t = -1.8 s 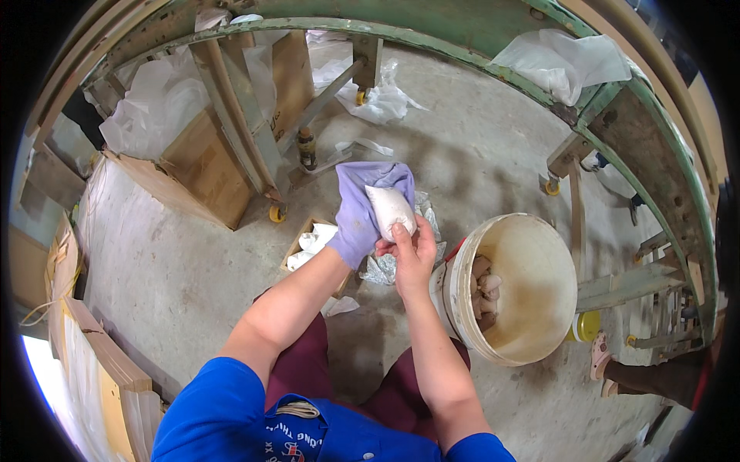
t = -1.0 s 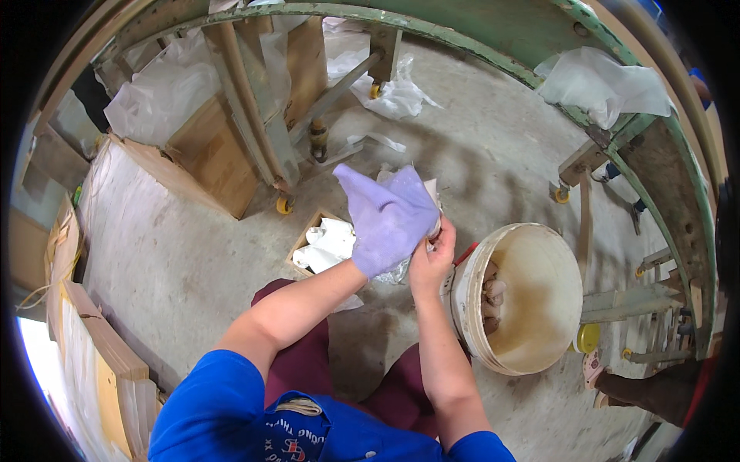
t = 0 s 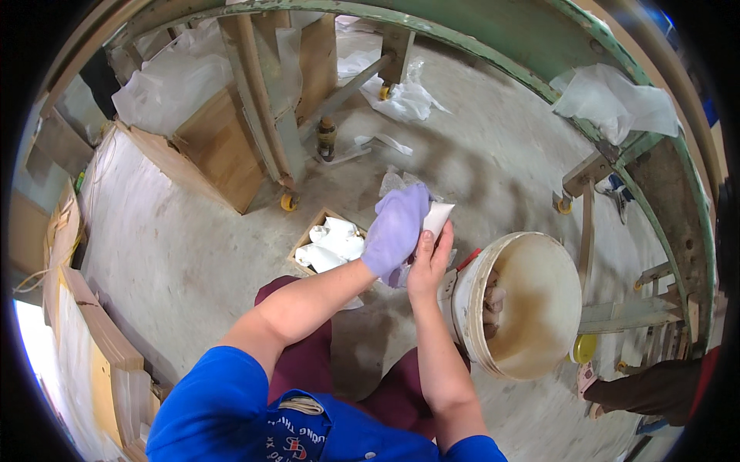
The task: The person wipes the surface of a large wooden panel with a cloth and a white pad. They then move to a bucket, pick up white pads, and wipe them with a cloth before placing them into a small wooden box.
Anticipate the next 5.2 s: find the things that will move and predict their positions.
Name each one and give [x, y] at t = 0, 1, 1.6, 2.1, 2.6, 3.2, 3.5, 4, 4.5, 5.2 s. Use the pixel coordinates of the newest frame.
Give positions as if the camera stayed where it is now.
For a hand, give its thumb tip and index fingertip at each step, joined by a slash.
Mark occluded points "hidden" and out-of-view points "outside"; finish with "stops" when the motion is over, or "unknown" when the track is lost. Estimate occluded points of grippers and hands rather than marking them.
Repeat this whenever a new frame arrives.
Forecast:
purple cloth: [397, 229] [384, 230] [387, 232] [381, 238] [392, 231] [400, 241] [419, 246] [402, 245] [383, 249] [400, 252]
white pouch-shaped pad: [436, 219] [431, 228] [429, 236] [421, 244] [437, 231] [448, 224] [472, 225] [451, 220] [415, 206] [444, 216]
left hand: [431, 216]/[424, 200] [418, 187]/[432, 202] [428, 198]/[436, 214] [419, 184]/[435, 216] [433, 208]/[431, 218] [439, 223]/[430, 216] [462, 238]/[452, 235] [432, 237]/[432, 215] [425, 206]/[448, 216] [438, 214]/[447, 215]
right hand: [427, 232]/[439, 213] [454, 222]/[446, 204] [430, 236]/[443, 207] [426, 252]/[435, 212] [464, 223]/[435, 219] [444, 227]/[460, 212] [478, 231]/[480, 219] [439, 224]/[442, 209] [436, 226]/[444, 208] [461, 230]/[447, 212]

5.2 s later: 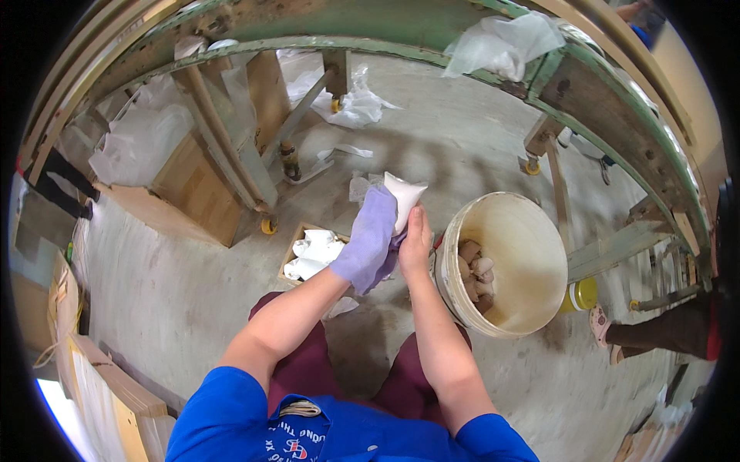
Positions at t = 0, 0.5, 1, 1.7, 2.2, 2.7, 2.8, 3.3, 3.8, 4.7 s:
purple cloth: [370, 239] [356, 223] [366, 223] [344, 224] [343, 218] [328, 262] [312, 258] [335, 247] [368, 264] [248, 283]
white pouch-shaped pad: [402, 199] [398, 193] [403, 213] [388, 211] [409, 222] [374, 209] [361, 209] [404, 213] [434, 211] [260, 251]
left hand: [395, 198]/[404, 197] [385, 197]/[379, 187] [389, 212]/[385, 206] [376, 186]/[382, 191] [345, 167]/[362, 182] [326, 211]/[326, 199] [309, 210]/[309, 198] [353, 206]/[347, 185] [378, 212]/[395, 211] [256, 245]/[266, 253]
right hand: [420, 207]/[406, 195] [404, 204]/[407, 187] [416, 208]/[405, 196] [382, 208]/[380, 202] [372, 210]/[368, 210] [346, 224]/[365, 200] [337, 231]/[357, 201] [357, 218]/[380, 196] [387, 203]/[393, 203] [357, 230]/[359, 230]

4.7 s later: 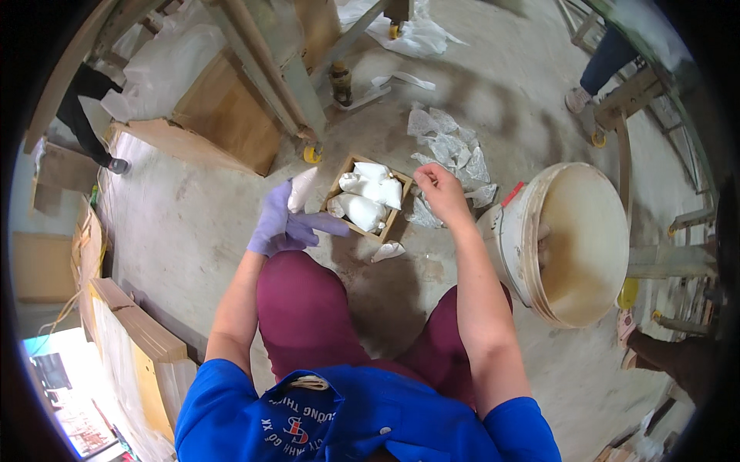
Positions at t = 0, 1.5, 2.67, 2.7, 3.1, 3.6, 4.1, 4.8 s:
purple cloth: [283, 224] [305, 201] [472, 231] [479, 233] [318, 246] [271, 251] [282, 225] [315, 197]
white pouch-shaped pad: [302, 189] [353, 188] stops
beige pouch-shaped pad: [527, 231] [527, 231] [388, 193] [386, 194] [247, 202] [214, 195] [230, 183] [274, 161]
pinkish-white pouch-shaped pad: [544, 232] [544, 232] [544, 232] [544, 232] [544, 232] [544, 232] [543, 231] [585, 226]
left hand: [297, 179]/[308, 188] [266, 133]/[303, 141] [457, 167]/[460, 163] [464, 181]/[461, 160] [292, 192]/[285, 173] [259, 211]/[241, 182] [251, 210]/[238, 183] [274, 125]/[302, 131]
right hand: [420, 173]/[421, 172] [571, 228]/[572, 222] [611, 173]/[588, 172] [598, 182]/[583, 187] [488, 231]/[489, 217] [521, 214]/[516, 206] [554, 227]/[536, 219] [606, 227]/[598, 212]

